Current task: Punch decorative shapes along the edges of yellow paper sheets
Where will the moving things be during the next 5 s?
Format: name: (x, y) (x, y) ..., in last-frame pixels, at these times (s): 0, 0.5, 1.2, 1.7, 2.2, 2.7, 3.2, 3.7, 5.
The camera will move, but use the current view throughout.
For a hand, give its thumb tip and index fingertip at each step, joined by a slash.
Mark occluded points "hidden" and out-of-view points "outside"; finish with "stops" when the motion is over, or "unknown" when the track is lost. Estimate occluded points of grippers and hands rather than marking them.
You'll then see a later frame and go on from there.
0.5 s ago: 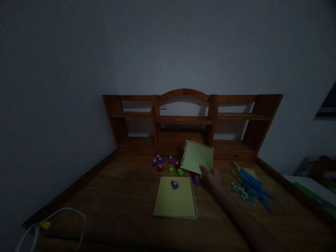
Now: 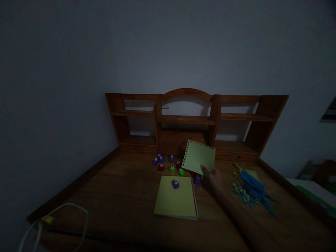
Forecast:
yellow paper sheet with punched edges: (199, 157) (200, 156) (198, 159) (186, 167) (156, 149) stops
right hand: (202, 167)/(202, 170) (203, 166)/(203, 171) (200, 168)/(201, 172) (195, 170)/(195, 170) (196, 170)/(194, 167) (195, 174)/(191, 171) (194, 175)/(191, 172) stops

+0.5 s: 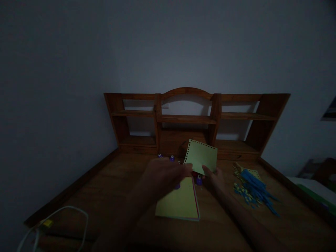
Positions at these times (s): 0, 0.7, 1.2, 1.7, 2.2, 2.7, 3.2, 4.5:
yellow paper sheet with punched edges: (201, 156) (200, 158) (188, 167) (157, 149) stops
left hand: (179, 176)/(181, 174) (170, 160)/(170, 163) (179, 174)/(176, 181) (166, 161)/(166, 163) stops
right hand: (204, 166)/(204, 171) (202, 168)/(203, 172) (197, 170)/(197, 169) (197, 170)/(195, 167) (196, 174)/(192, 171) (196, 175)/(192, 172) stops

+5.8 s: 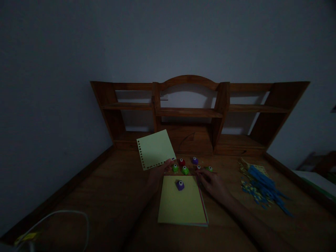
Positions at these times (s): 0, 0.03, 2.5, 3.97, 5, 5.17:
yellow paper sheet with punched edges: (156, 150) (156, 150) hidden (169, 156) stops
small purple craft punch: (180, 185) (180, 185) (186, 176) (192, 171) (194, 174) (194, 175)
right hand: (201, 175)/(196, 173) (201, 175)/(196, 173) (185, 178)/(186, 175) (191, 176)/(191, 166) (190, 179)/(188, 169) (189, 180)/(187, 169)

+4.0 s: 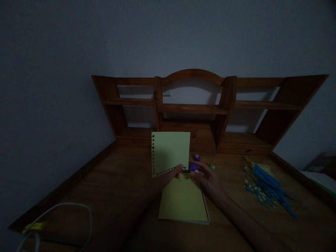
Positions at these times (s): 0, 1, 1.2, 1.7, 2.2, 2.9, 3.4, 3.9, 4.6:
yellow paper sheet with punched edges: (171, 153) (170, 151) (170, 151) (175, 152) (175, 148) (175, 148) (177, 149) (177, 149) (180, 152)
small purple craft punch: (194, 169) (197, 172) (196, 172) (193, 171) (195, 169) (194, 170) (193, 171) (192, 173) (191, 176)
left hand: (181, 165)/(177, 177) (180, 165)/(177, 177) (180, 166)/(177, 177) (182, 167)/(178, 178) (182, 167)/(180, 176) (181, 165)/(181, 175) (182, 167)/(181, 176) (183, 169)/(179, 179) (185, 172)/(182, 177)
right hand: (193, 174)/(193, 164) (192, 177)/(190, 167) (191, 177)/(190, 166) (196, 170)/(191, 165) (193, 174)/(193, 166) (192, 176)/(192, 165) (191, 177)/(191, 168) (190, 178)/(190, 170) (190, 180)/(190, 176)

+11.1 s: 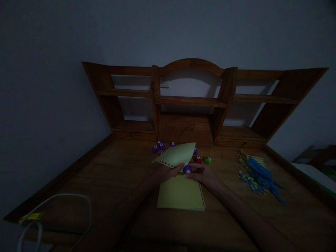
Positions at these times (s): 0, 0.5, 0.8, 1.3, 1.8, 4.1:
yellow paper sheet with punched edges: (175, 155) (176, 151) (176, 147) (172, 150) stops
small purple craft punch: (187, 169) (188, 169) (188, 170) (187, 168) (197, 162) (186, 169)
left hand: (182, 165)/(177, 176) (182, 165)/(178, 159) (182, 166)/(182, 159) (183, 163)/(181, 172) (175, 153)/(174, 166) (181, 162)/(181, 162)
right hand: (186, 177)/(184, 168) (186, 177)/(190, 167) (186, 178)/(189, 168) (190, 169)/(187, 170) (199, 158)/(194, 160) (186, 177)/(187, 165)

